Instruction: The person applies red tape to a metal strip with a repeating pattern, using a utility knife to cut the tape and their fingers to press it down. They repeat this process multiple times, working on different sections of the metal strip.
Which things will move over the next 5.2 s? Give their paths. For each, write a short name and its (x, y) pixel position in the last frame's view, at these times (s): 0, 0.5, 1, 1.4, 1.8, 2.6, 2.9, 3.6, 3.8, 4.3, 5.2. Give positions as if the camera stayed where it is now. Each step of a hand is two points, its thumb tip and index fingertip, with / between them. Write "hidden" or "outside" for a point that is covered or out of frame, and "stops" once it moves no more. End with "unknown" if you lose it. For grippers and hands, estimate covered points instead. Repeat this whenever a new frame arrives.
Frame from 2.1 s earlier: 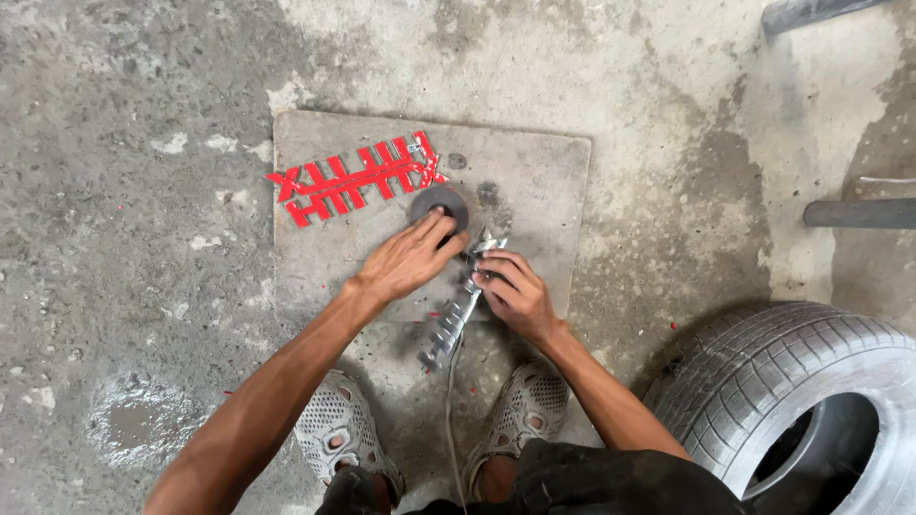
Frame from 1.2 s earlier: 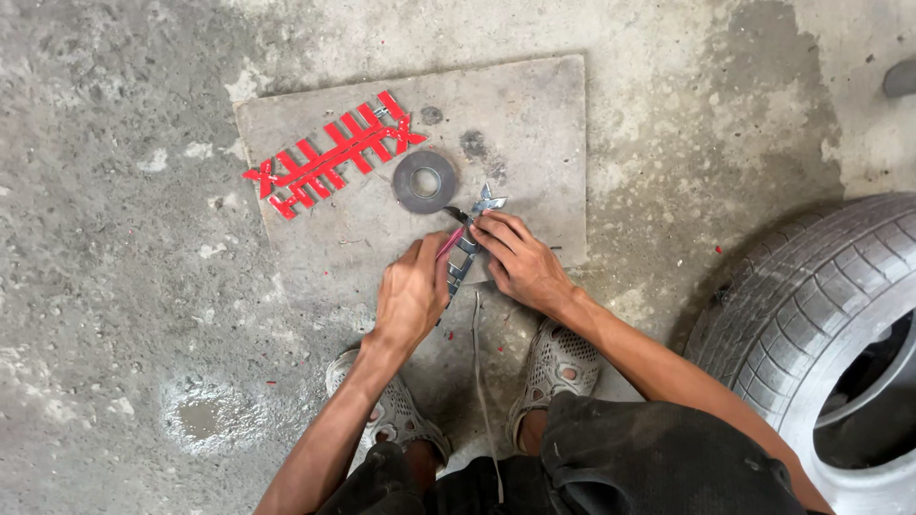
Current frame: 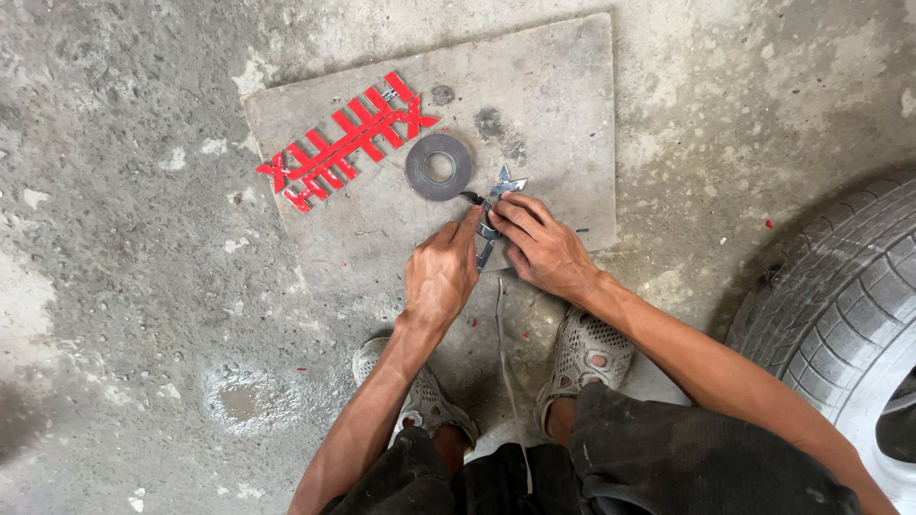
chrome HILUX emblem with red tape backing: (487, 239) (489, 240) (479, 244) (479, 244) (473, 242) (502, 241) (478, 195) (444, 161) (404, 185) (362, 228) (540, 220)
roll of gray tape with red liner: (439, 167) (439, 167) (439, 167) (436, 162) (434, 155) (335, 289) (384, 303) (376, 351) (362, 384) (361, 438) (380, 338)
pink utility knife: (477, 222) (478, 237) (434, 229) hidden hidden (403, 264) stops
left hand: (471, 241)/(475, 206) (463, 254)/(473, 216) (429, 235)/(424, 210) (447, 199)/(458, 155) (459, 194)/(473, 166) (332, 301)/(321, 280) (378, 298)/(380, 284) (394, 340)/(396, 323) (398, 384)/(387, 345) (404, 421)/(399, 393) (382, 329)/(383, 317)
right hand: (504, 238)/(476, 203) (502, 240)/(482, 206) (642, 236)/(640, 196) (715, 303)/(760, 302) (494, 227)/(453, 190) (540, 218)/(522, 210) (529, 233)/(508, 221) (456, 255)/(450, 224) (450, 287)/(433, 235) (430, 335)/(403, 282) (440, 271)/(470, 263)

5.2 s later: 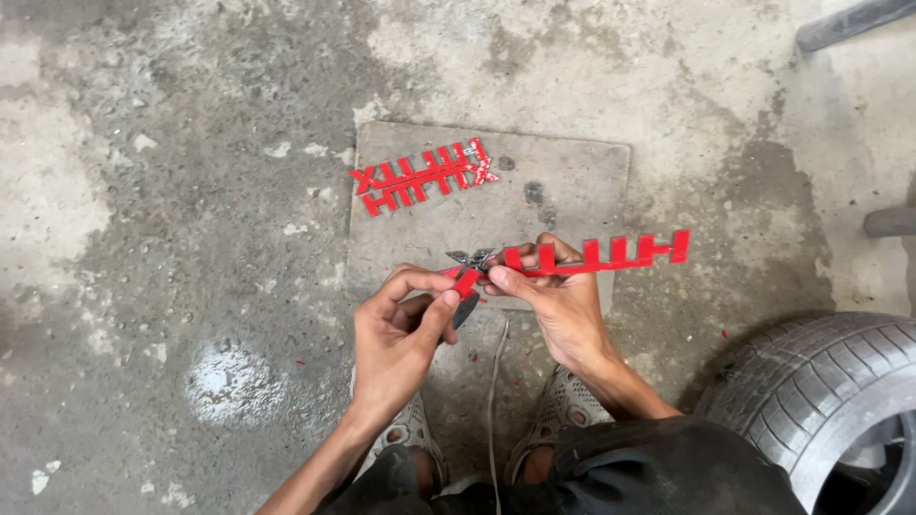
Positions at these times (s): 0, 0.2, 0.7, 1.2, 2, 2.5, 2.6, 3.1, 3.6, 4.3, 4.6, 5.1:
chrome HILUX emblem with red tape backing: (575, 260) (575, 268) (586, 292) (589, 276) (587, 298) (588, 304) (589, 303) (559, 259) (507, 254) (494, 248) stops
roll of gray tape with red liner: (451, 302) (454, 298) (457, 298) (422, 324) (442, 309) (442, 310) (440, 310) (442, 369) (458, 368) (458, 369) (452, 365) (450, 359)
left hand: (451, 298)/(453, 291) (455, 291)/(457, 289) (461, 289)/(462, 290) (448, 324)/(438, 297) (471, 296)/(455, 279) (473, 293)/(462, 287) (471, 294)/(462, 283) (463, 383)/(473, 363) (496, 399)/(511, 379) (499, 408)/(517, 375) (485, 410)/(518, 382) (490, 415)/(520, 384)
right hand: (502, 271)/(526, 270) (497, 275)/(530, 280) (493, 280)/(519, 279) (512, 277)/(503, 264) (491, 288)/(488, 262) (492, 287)/(494, 265) (494, 283)/(494, 264) (520, 337)/(527, 296) (499, 324)/(476, 271) (492, 321)/(469, 255) (490, 324)/(462, 260) (487, 323)/(465, 265)

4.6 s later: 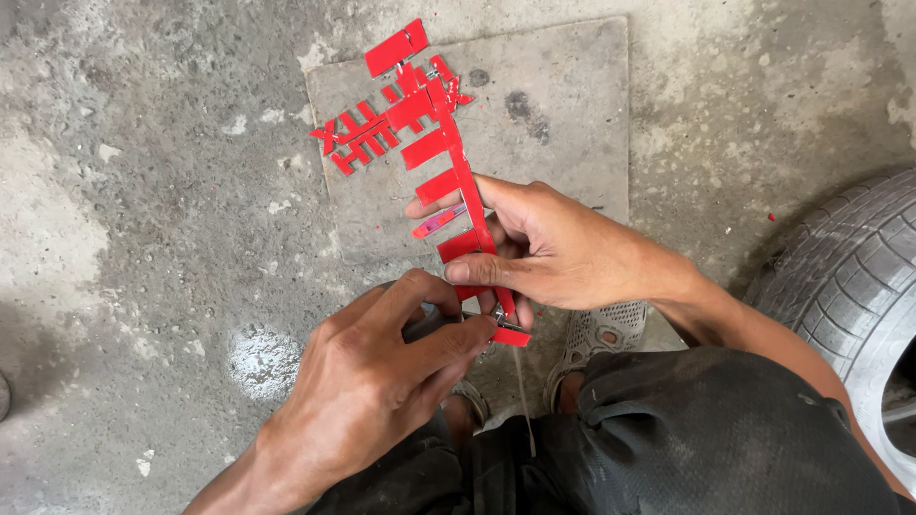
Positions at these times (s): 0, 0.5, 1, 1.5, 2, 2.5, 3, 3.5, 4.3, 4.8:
chrome HILUX emblem with red tape backing: (455, 183) (454, 181) (451, 184) (450, 187) (479, 156) (492, 146) (468, 179) (457, 187) (453, 196) (448, 183)
roll of gray tape with red liner: (418, 326) (414, 320) (411, 320) (409, 319) (409, 332) (403, 330) (409, 350) (406, 327) (405, 330) (398, 335)
left hand: (466, 365)/(492, 331) (472, 370)/(494, 334) (473, 373)/(491, 334) (473, 372)/(494, 333) (448, 327)/(446, 298) (442, 317)/(440, 308) (448, 361)/(454, 325) (446, 376)/(468, 340) (446, 400)/(475, 335) (447, 351)/(444, 325)
right hand: (449, 273)/(412, 205) (448, 272)/(418, 209) (451, 277)/(408, 204) (451, 278)/(420, 217) (461, 243)/(429, 172) (466, 221)/(440, 138) (479, 284)/(427, 169) (476, 292)/(424, 187) (492, 336)/(415, 219) (490, 310)/(421, 209)

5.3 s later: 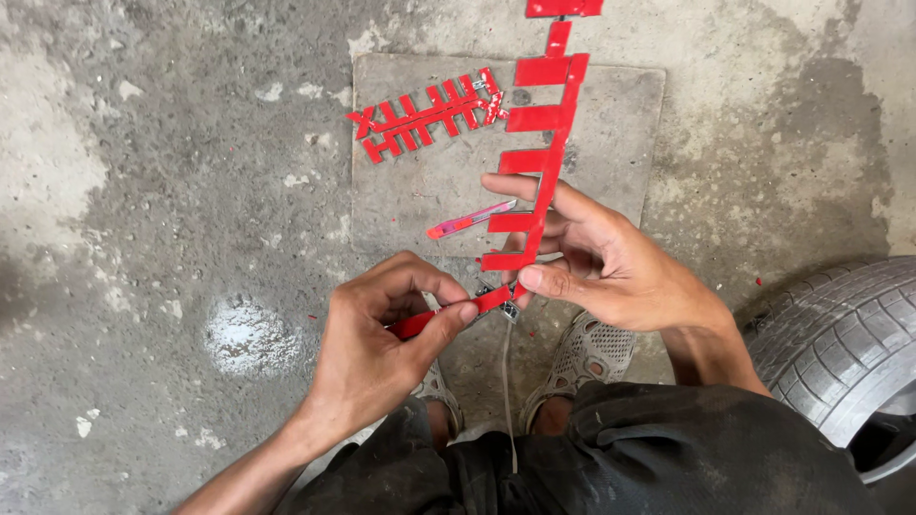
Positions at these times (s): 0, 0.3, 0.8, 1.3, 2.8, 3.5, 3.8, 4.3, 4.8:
chrome HILUX emblem with red tape backing: (542, 160) (548, 158) (574, 157) (605, 147) (661, 157) (651, 157) (634, 163) (634, 172) (657, 159)
roll of gray tape with red liner: (418, 323) (424, 323) (423, 320) (430, 315) (443, 309) (435, 308) (428, 315) (430, 314) (440, 310)
left hand: (465, 311)/(457, 305) (469, 309)/(461, 305) (473, 302)/(457, 306) (479, 297)/(470, 287) (479, 297)/(468, 274) (476, 291)/(472, 272) (475, 298)/(474, 284) (472, 293)/(475, 290) (482, 295)/(481, 277)
right hand: (518, 281)/(493, 181) (518, 275)/(496, 182) (523, 269)/(511, 177) (527, 262)/(527, 173) (539, 262)/(554, 176) (535, 266)/(548, 178) (507, 295)/(514, 177) (516, 282)/(517, 184) (508, 285)/(512, 207)

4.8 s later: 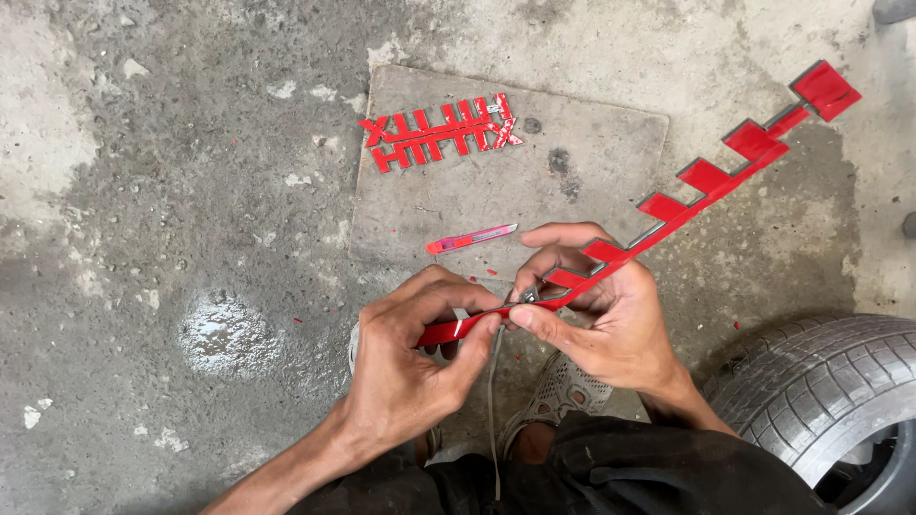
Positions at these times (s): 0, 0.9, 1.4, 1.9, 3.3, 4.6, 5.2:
chrome HILUX emblem with red tape backing: (673, 209) (548, 298) (514, 309) (489, 303) (491, 299) (478, 297) (482, 293)
roll of gray tape with red liner: (445, 332) (489, 181) (489, 191) (489, 191) (489, 191) (490, 189) (427, 206)
pink utility knife: (471, 239) (471, 239) (490, 242) (486, 260) (502, 253) (489, 215) (452, 289)
left hand: (491, 322)/(491, 304) (496, 217)/(520, 198) (469, 257)/(482, 233) (488, 261)/(491, 239) (501, 260)/(500, 246) (497, 227)/(498, 185) (467, 278)/(457, 261)
right hand: (516, 314)/(526, 238) (533, 253)/(517, 227) (537, 281)/(513, 244) (521, 291)/(512, 248) (511, 292)/(511, 255) (516, 288)/(505, 251) (517, 277)/(525, 233)

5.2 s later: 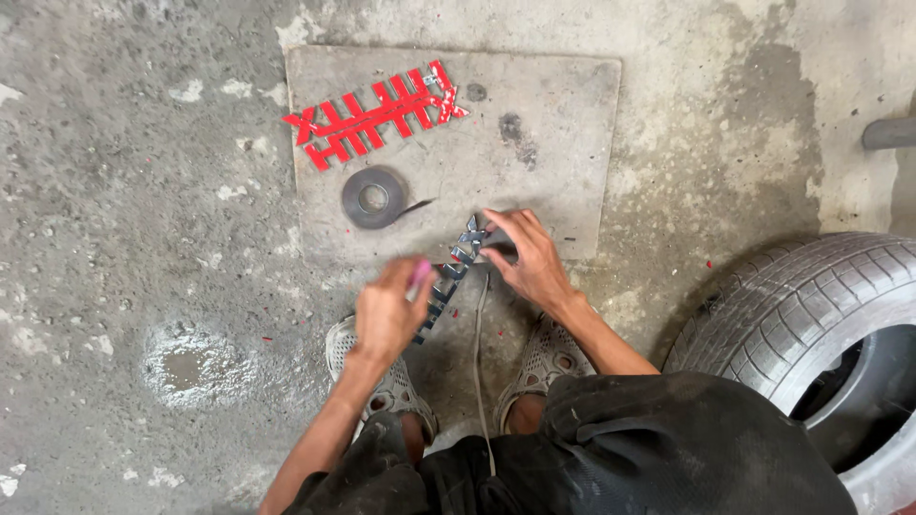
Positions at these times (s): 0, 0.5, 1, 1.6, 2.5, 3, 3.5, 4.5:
chrome HILUX emblem with red tape backing: (449, 278) (458, 281) (459, 271) (520, 188) (521, 189) (520, 191) (521, 188) (482, 211)
pink utility knife: (418, 279) (435, 269) (409, 264) (432, 262) (449, 242) (452, 245) (449, 247) (376, 240)
left hand: (431, 265)/(418, 249) (459, 268)/(455, 255) (412, 264)/(422, 258) (433, 265)/(428, 253) (450, 252)/(446, 241) (451, 265)/(449, 243) (451, 271)/(449, 246) (399, 236)/(402, 230)
right hand: (483, 254)/(484, 208) (467, 243)/(487, 211) (463, 231)/(465, 220) (470, 220)/(469, 200) (465, 236)/(464, 229) (467, 236)/(464, 229) (466, 235)/(465, 228) (463, 220)/(473, 199)

